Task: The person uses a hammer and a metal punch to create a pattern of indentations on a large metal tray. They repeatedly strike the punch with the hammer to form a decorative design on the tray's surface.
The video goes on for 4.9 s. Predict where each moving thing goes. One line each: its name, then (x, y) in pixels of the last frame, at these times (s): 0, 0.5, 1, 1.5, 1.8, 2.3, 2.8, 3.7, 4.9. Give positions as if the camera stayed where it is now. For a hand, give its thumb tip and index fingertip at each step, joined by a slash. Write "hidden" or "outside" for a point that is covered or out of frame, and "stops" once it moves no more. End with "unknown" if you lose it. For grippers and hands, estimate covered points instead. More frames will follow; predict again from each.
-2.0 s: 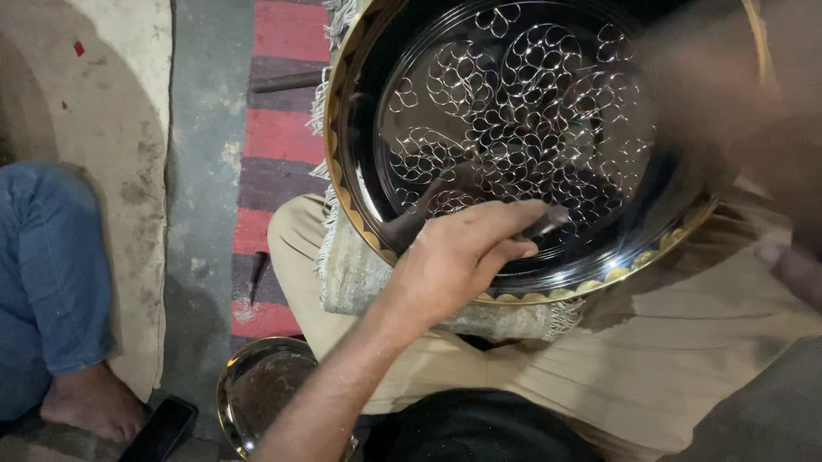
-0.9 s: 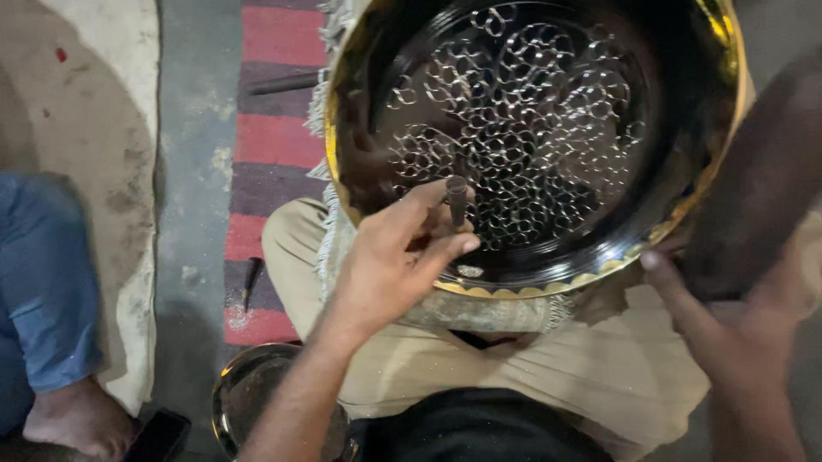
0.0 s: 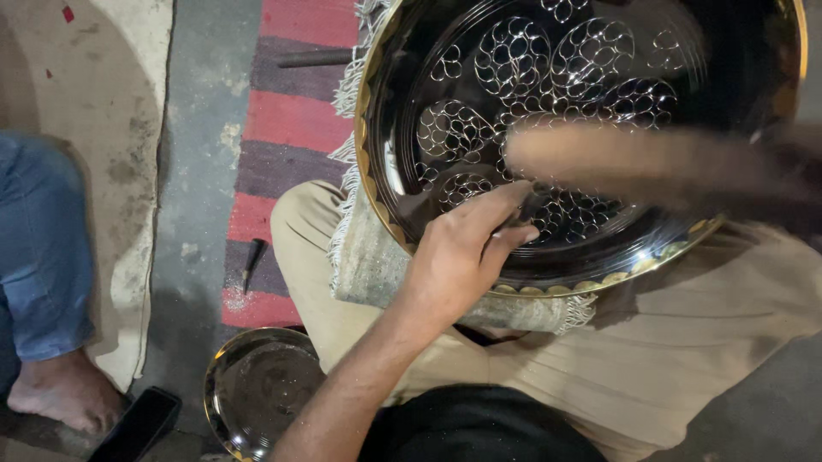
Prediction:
dark metal punch: (527, 209) (481, 237) (473, 239) (555, 223) (604, 258) (609, 273) (479, 205) (510, 189) (486, 211)
wooden bat-shaped hammer: (655, 164) (618, 193) (588, 183) (749, 131) (774, 297) (699, 311) (701, 223) (637, 123) (593, 117)
left hand: (529, 229)/(524, 182) (514, 236)/(485, 217) (514, 240)/(482, 224) (543, 249)/(553, 207) (554, 271)/(601, 243) (550, 265)/(596, 255) (503, 231)/(479, 182) (513, 215)/(500, 169) (504, 230)/(481, 202)
right hand: (708, 210)/(708, 167) (695, 195)/(696, 158) (671, 177)/(674, 144) (704, 236)/(718, 209) (700, 343)/(726, 327) (659, 354)/(708, 340) (630, 299)/(677, 281) (718, 184)/(706, 144) (687, 166)/(676, 129)

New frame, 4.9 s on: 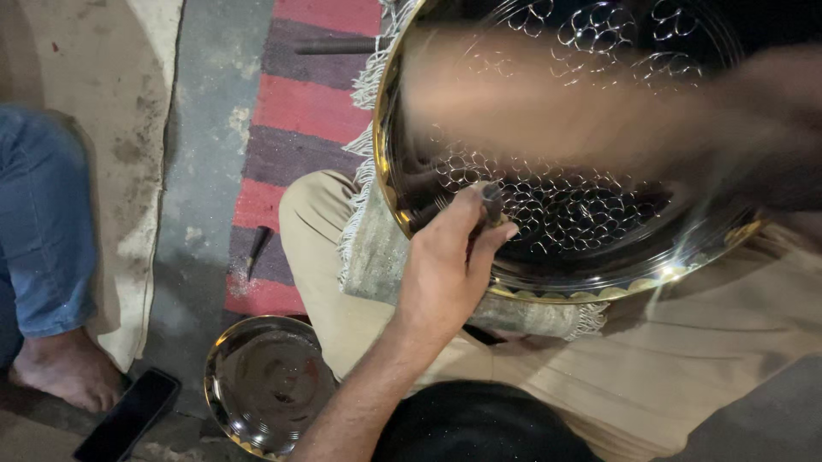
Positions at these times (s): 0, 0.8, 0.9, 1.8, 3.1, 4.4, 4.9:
dark metal punch: (492, 207) (465, 221) (465, 238) (465, 226) (600, 272) (564, 217) (586, 214)
wooden bat-shaped hammer: (604, 115) (584, 106) (584, 177) (628, 149) (781, 369) (702, 258) outside
left hand: (509, 227)/(487, 197) (503, 231)/(465, 219) (502, 232)/(467, 222) (507, 235)/(468, 220) (551, 270)/(602, 256) (570, 247)/(585, 190) (573, 250)/(603, 194)
right hand: (696, 170)/(687, 132) (682, 151)/(676, 112) (676, 154)/(671, 115) (677, 156)/(677, 113) (682, 371)/(721, 345) (695, 333)/(748, 294) (738, 296)/(742, 282)

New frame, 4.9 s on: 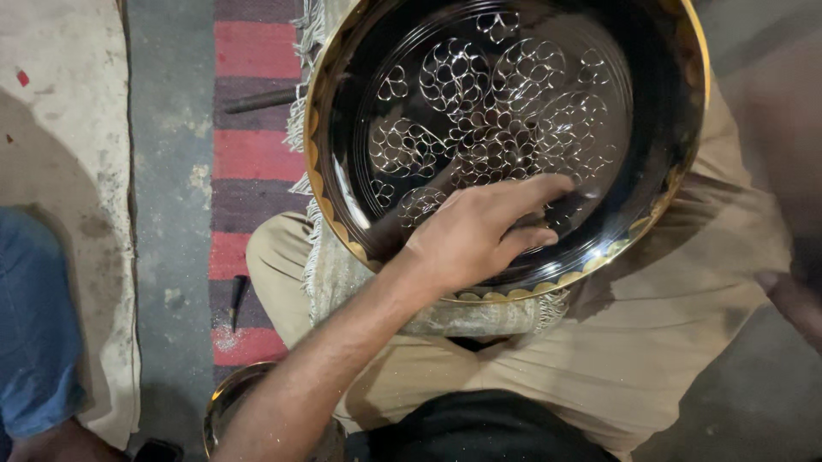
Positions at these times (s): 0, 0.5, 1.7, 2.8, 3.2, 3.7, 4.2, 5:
dark metal punch: (560, 205) (606, 270) (595, 274) (501, 195) (500, 202) (503, 207) (565, 223) (594, 268)
wooden bat-shaped hammer: (786, 154) (765, 366) (673, 342) (687, 269) (703, 140) (672, 123) (696, 242) (697, 334)
left hand: (555, 242)/(572, 183) (567, 254)/(619, 259) (551, 264)/(612, 261) (517, 226)/(500, 172) (519, 229)/(500, 185) (519, 232)/(503, 190) (535, 251)/(563, 200) (542, 257)/(604, 251)
right hand: (725, 257)/(725, 242) (671, 378)/(731, 364) (626, 381)/(675, 369) (693, 330)/(750, 265) (716, 271)/(733, 221) (692, 210)/(700, 178) (719, 289)/(728, 273) (635, 383)/(696, 353)

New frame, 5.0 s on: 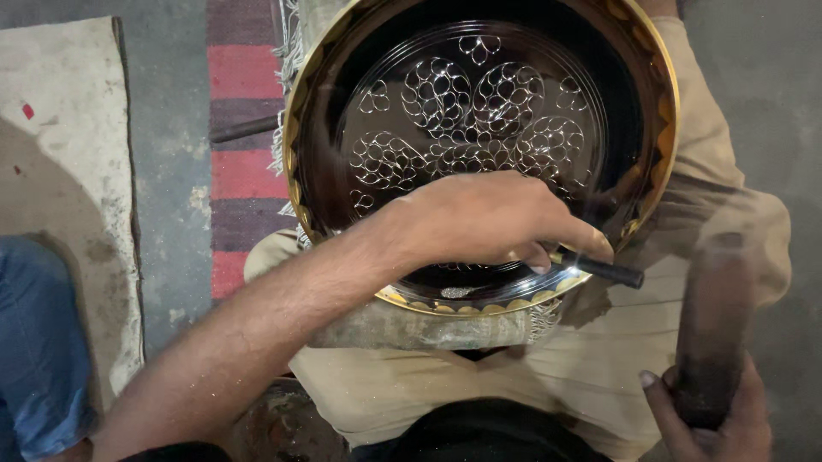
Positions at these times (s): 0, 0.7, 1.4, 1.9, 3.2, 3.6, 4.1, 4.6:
large black metal tray with gold rim: (479, 135) (479, 135) (479, 135) (479, 135) (479, 135) (479, 135) (504, 138) (502, 136)
dark metal punch: (601, 268) (591, 262) (505, 185) (501, 197) (571, 215) (307, 221) (365, 239) (413, 235)
wooden bat-shaped hammer: (713, 331) (676, 317) (720, 239) (798, 218) (782, 272) (698, 194) (757, 84) (754, 69)
left hand: (548, 259)/(610, 251) (537, 247)/(599, 246) (515, 224)/(505, 168) (516, 225)/(496, 178) (537, 241)/(575, 199) (362, 230)/(321, 202) (393, 257)/(371, 224) (442, 255)/(427, 218)
right hand: (651, 383)/(713, 350) (659, 371)/(709, 348) (705, 295)/(733, 235) (723, 248)/(727, 235) (709, 318)/(730, 312) (632, 286)/(713, 231) (648, 191)/(751, 141) (652, 164)/(759, 108)

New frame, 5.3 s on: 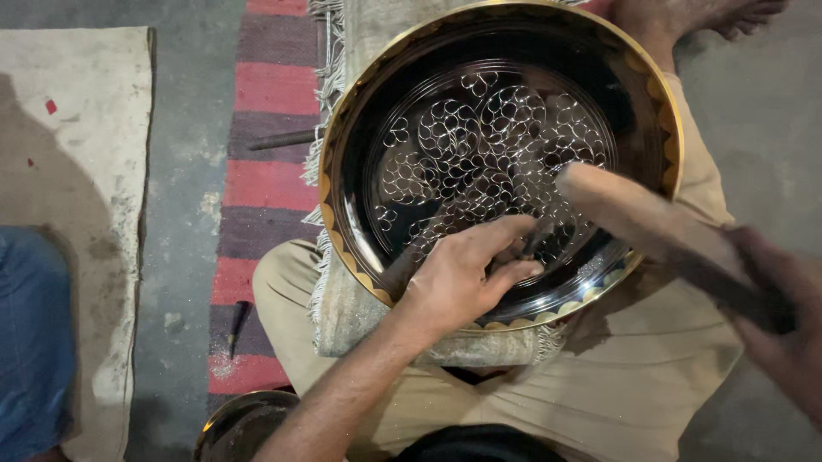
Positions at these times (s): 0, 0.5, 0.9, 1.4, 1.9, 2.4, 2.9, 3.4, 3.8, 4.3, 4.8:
dark metal punch: (532, 240) (539, 241) (576, 251) (593, 294) (591, 315) (586, 304) (603, 316) (613, 330) (604, 310) (570, 264) (504, 233)
wooden bat-shaped hammer: (674, 244) (691, 248) (745, 296) (725, 389) (683, 436) (679, 393) (714, 402) (751, 449) (697, 423) (774, 381) (662, 251)
left hand: (538, 273)/(530, 219) (542, 267)/(539, 217) (551, 283)/(580, 235) (548, 303)/(606, 280) (548, 316)/(604, 309) (544, 313)/(596, 290) (560, 321)/(613, 305) (564, 324)/(617, 323) (558, 301)/(614, 296) (536, 288)/(564, 244) (520, 260)/(504, 222)
right hand: (703, 307)/(743, 253) (705, 281)/(728, 257) (722, 367)/(746, 363) (678, 415)/(725, 396) (630, 438)/(679, 431) (647, 431)/(694, 422) (628, 451)/(683, 436) (626, 448)/(697, 434) (655, 437)/(722, 420) (712, 391)/(754, 348) (698, 312)/(710, 242)

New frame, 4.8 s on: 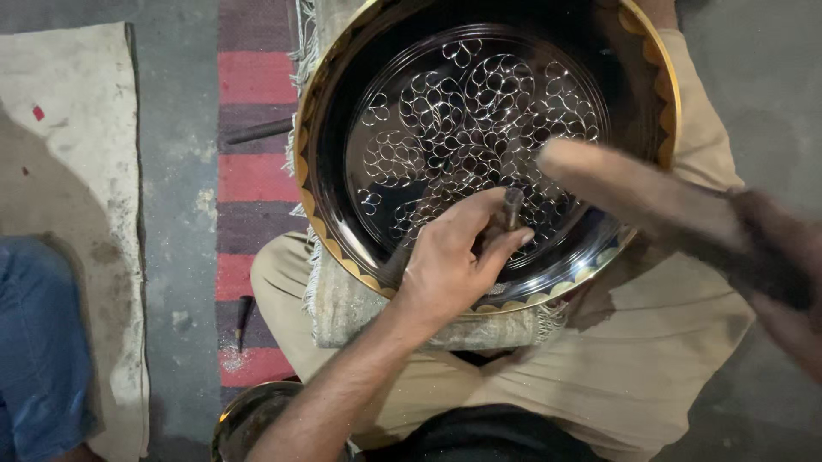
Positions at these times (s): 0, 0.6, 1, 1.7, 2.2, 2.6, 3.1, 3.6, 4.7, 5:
dark metal punch: (510, 210) (529, 212) (579, 233) (425, 135) (509, 122) (599, 237) (604, 262) (596, 265) (505, 200) (500, 211)
wooden bat-shaped hammer: (674, 218) (737, 121) (745, 257) (677, 292) (677, 277) (696, 290) (704, 321) (687, 322) (669, 196) (656, 194)
left hand: (528, 237)/(510, 198) (537, 240)/(531, 191) (553, 261)/(582, 213) (419, 187)/(418, 132) (526, 182)/(514, 115) (550, 254)/(597, 220) (556, 258)/(611, 244) (554, 256)/(606, 245) (524, 224)/(503, 184) (523, 226)/(501, 188)
right hand: (714, 278)/(725, 205) (730, 260)/(741, 200) (727, 352)/(754, 304) (645, 353)/(686, 324) (633, 343)/(668, 319) (632, 355)/(665, 327) (639, 367)/(690, 354) (648, 347)/(702, 335) (736, 238)/(731, 187) (721, 224)/(726, 177)

